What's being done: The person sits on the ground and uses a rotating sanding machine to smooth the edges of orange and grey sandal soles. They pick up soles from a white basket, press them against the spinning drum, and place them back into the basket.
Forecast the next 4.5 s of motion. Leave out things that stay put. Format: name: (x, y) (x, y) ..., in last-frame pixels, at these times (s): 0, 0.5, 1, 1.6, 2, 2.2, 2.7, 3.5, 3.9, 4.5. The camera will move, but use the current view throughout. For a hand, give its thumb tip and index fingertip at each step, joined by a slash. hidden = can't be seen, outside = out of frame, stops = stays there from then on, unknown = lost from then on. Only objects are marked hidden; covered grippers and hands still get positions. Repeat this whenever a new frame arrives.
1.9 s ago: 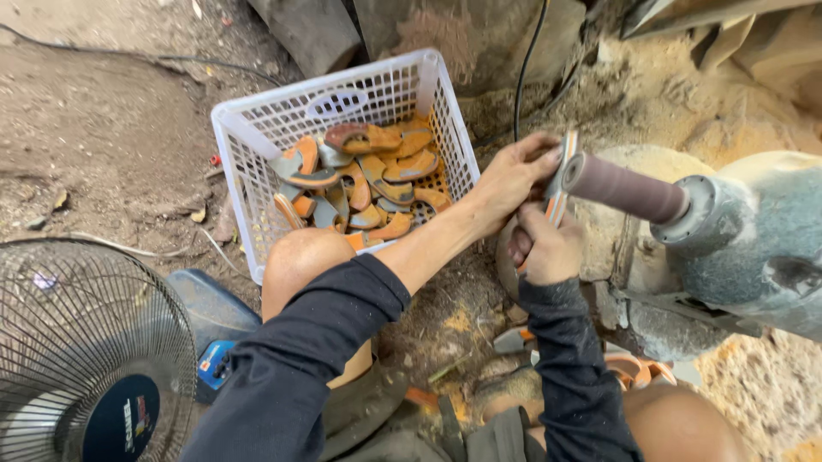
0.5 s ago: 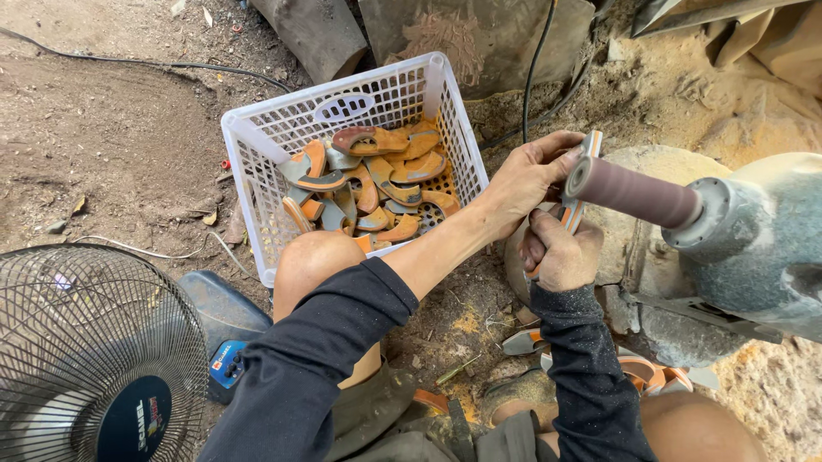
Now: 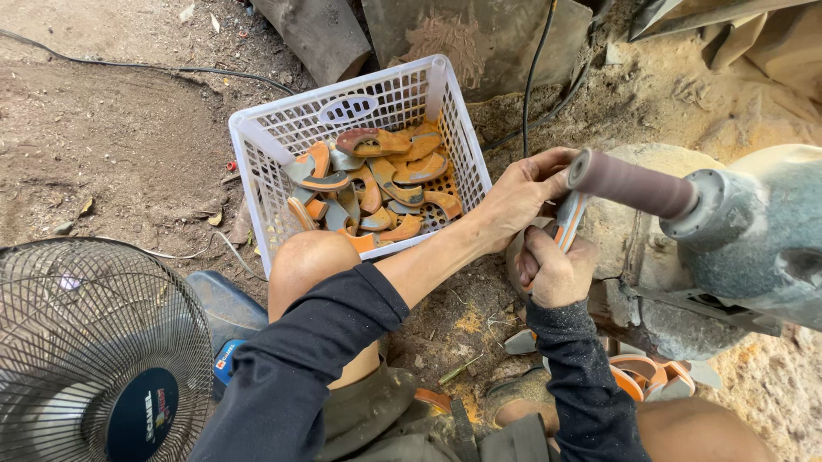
orange and grey curved sole piece: (569, 222) (557, 252) (576, 211) (574, 218) (562, 241) (558, 231) (565, 191) (534, 257) (555, 246) (568, 214)
left hand: (578, 173)/(590, 163) (557, 219)/(577, 209) (577, 166)/(594, 160) (577, 171)/(596, 167) (561, 214)/(579, 192) (561, 187)/(574, 178) (566, 147)/(579, 138) (544, 212)/(548, 203) (561, 188)/(581, 190) (576, 151)/(596, 154)
right hand: (536, 233)/(534, 254) (520, 277)/(519, 299) (550, 235)/(548, 248) (551, 238)/(550, 252) (525, 264)/(520, 278) (527, 241)/(521, 246) (537, 204)/(537, 208) (555, 239)/(535, 242) (568, 228)/(543, 241) (586, 195)/(558, 200)

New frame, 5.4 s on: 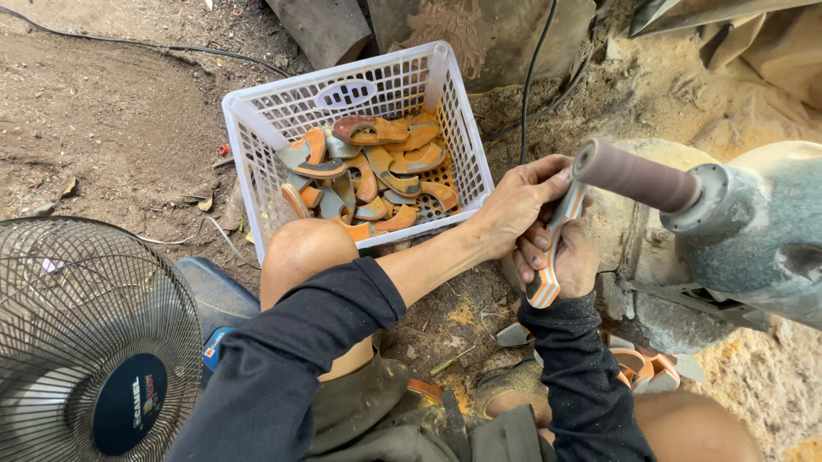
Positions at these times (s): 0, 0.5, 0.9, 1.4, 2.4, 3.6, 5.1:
orange and grey curved sole piece: (556, 235) (558, 256) (557, 242) (577, 209) (545, 247) (554, 207) hidden
orange, grey and black curved sole piece: (319, 169) (319, 169) (319, 169) (319, 169) (319, 169) (319, 169) (341, 169)
left hand: (568, 172)/(584, 170) (570, 206)/(595, 195) (563, 179)/(591, 188) (580, 143)/(599, 144) (559, 197)/(570, 184) (573, 149)/(590, 151) (386, 163)/(376, 137)
right hand: (576, 213)/(548, 213) (586, 236)/(546, 244) (585, 223)/(557, 227) (602, 184)/(581, 177) (562, 232)/(525, 232) (578, 194)/(539, 201) (482, 322)/(482, 289)

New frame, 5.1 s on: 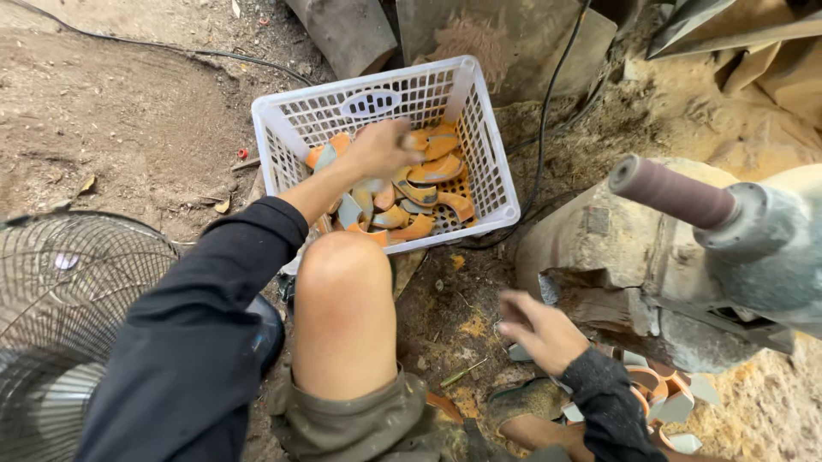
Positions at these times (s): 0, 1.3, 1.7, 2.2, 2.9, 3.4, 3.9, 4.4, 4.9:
orange, grey and black curved sole piece: (375, 164) (601, 239) (604, 234) (615, 212) (644, 159) (635, 179) (610, 239) (612, 248) (603, 234)
left hand: (419, 161)/(411, 135) (605, 200)/(617, 206) (606, 194)/(619, 202) (611, 165)/(619, 180) (624, 128)/(636, 137) (620, 144)/(632, 149) (611, 184)/(621, 197) (617, 203)/(627, 207) (608, 191)/(621, 197)
right hand: (505, 329)/(506, 296) (546, 246)/(546, 243) (545, 251)/(545, 248) (557, 253)/(561, 236) (588, 213)/(586, 218) (577, 227)/(572, 237) (557, 262)/(556, 256) (520, 240)/(533, 218) (515, 231)/(536, 203)

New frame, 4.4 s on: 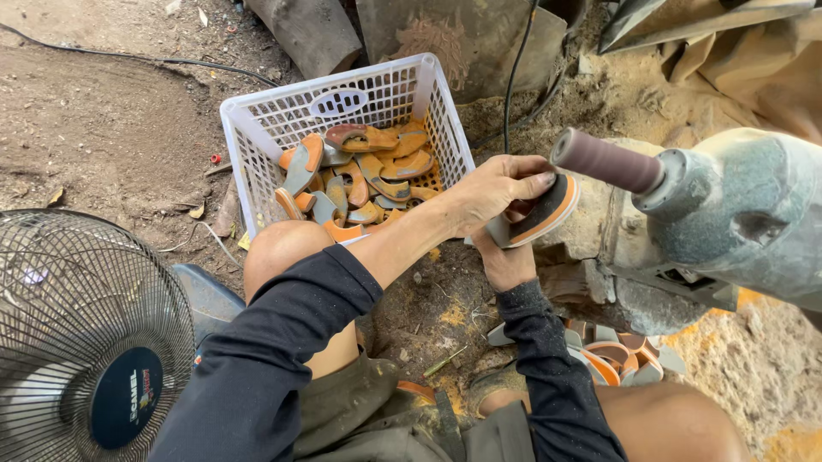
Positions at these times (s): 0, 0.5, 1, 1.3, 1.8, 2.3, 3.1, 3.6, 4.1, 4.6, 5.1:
orange, grey and black curved sole piece: (542, 216) (534, 208) (534, 204) (546, 184) (559, 149) (536, 209) (525, 217) (527, 209) (545, 172) (557, 157) (536, 217)
left hand: (553, 180)/(564, 184) (544, 171)/(557, 176) (538, 153)/(548, 165) (542, 132)/(552, 141) (547, 107)/(559, 111) (540, 155)/(548, 168) (540, 177)/(551, 178) (535, 152)/(539, 170) (538, 117)/(548, 134) (547, 110)/(557, 124) (540, 168)/(549, 185)
right hand: (474, 226)/(485, 205) (469, 219)/(486, 191) (486, 233)/(484, 222) (505, 217)/(498, 223) (522, 190)/(515, 197) (490, 233)/(487, 226) (456, 218)/(441, 216) (474, 221)/(467, 216) (500, 197)/(491, 193) (512, 187)/(501, 194) (483, 238)/(480, 230)

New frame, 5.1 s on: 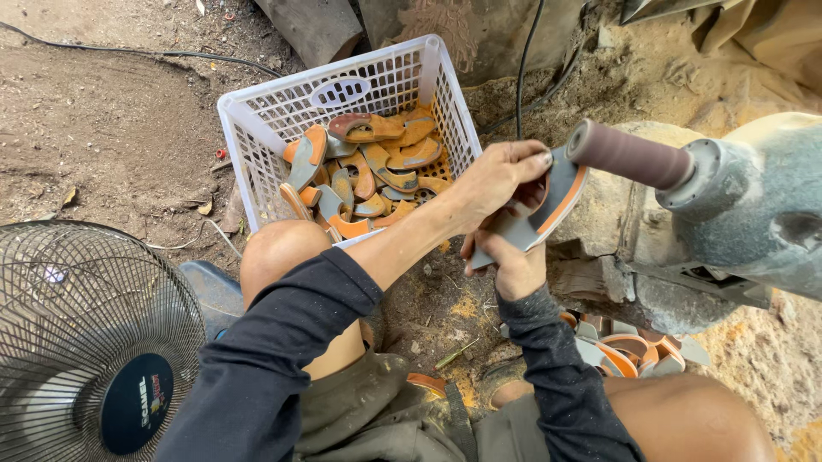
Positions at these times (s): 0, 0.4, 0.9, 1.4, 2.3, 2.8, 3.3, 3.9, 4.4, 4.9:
orange, grey and black curved sole piece: (545, 212) (550, 217) (559, 220) (561, 220) (579, 146) (563, 189) (564, 228) (571, 217) (570, 201) (577, 152)
left hand: (549, 158)/(558, 176) (546, 179)/(568, 167) (545, 187)/(573, 171) (551, 180)/(576, 162) (578, 89)/(582, 95) (562, 130)/(573, 131) (543, 193)/(566, 175) (552, 175)/(577, 165) (568, 133)/(587, 134) (576, 84)/(590, 82)
right hand: (487, 234)/(484, 225) (519, 262)/(548, 220) (569, 243)/(555, 240) (574, 239)/(553, 231) (590, 170)/(562, 185) (578, 206)/(551, 220) (578, 250)/(556, 250) (593, 239)/(578, 246) (591, 208)/(564, 234) (593, 171)/(566, 184)

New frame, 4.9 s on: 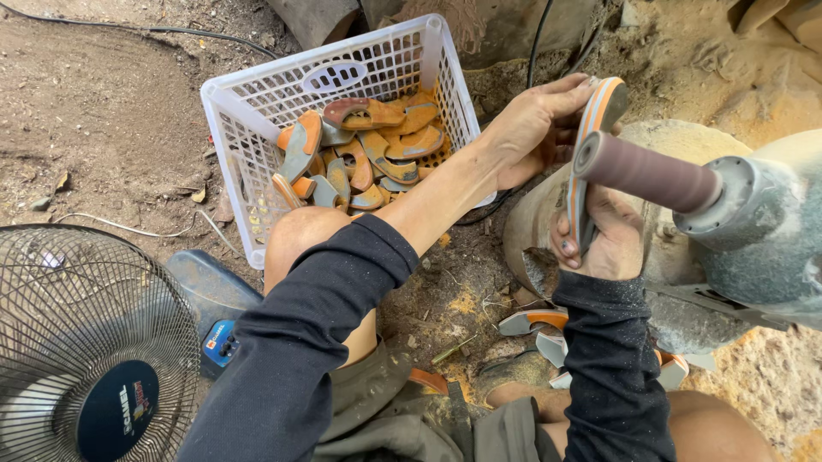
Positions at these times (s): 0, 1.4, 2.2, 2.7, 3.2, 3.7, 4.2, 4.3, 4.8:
orange, grey and black curved sole piece: (587, 160) (558, 247) (581, 234) (588, 176) (581, 231) (583, 260) (550, 245) (551, 242) (549, 235)
left hand: (588, 85)/(604, 81) (543, 193)/(568, 189) (570, 178)/(590, 168) (592, 98)/(607, 102) (572, 166)/(594, 161) (560, 227)/(592, 197) (549, 197)/(565, 193) (546, 185)/(567, 182) (564, 165)/(589, 163)
right hand: (603, 183)/(573, 195) (576, 265)/(559, 278) (605, 247)/(579, 261) (614, 190)/(576, 196) (601, 245)/(577, 262) (604, 275)/(579, 274) (571, 234)/(561, 211) (577, 228)/(547, 211) (578, 209)/(536, 219)

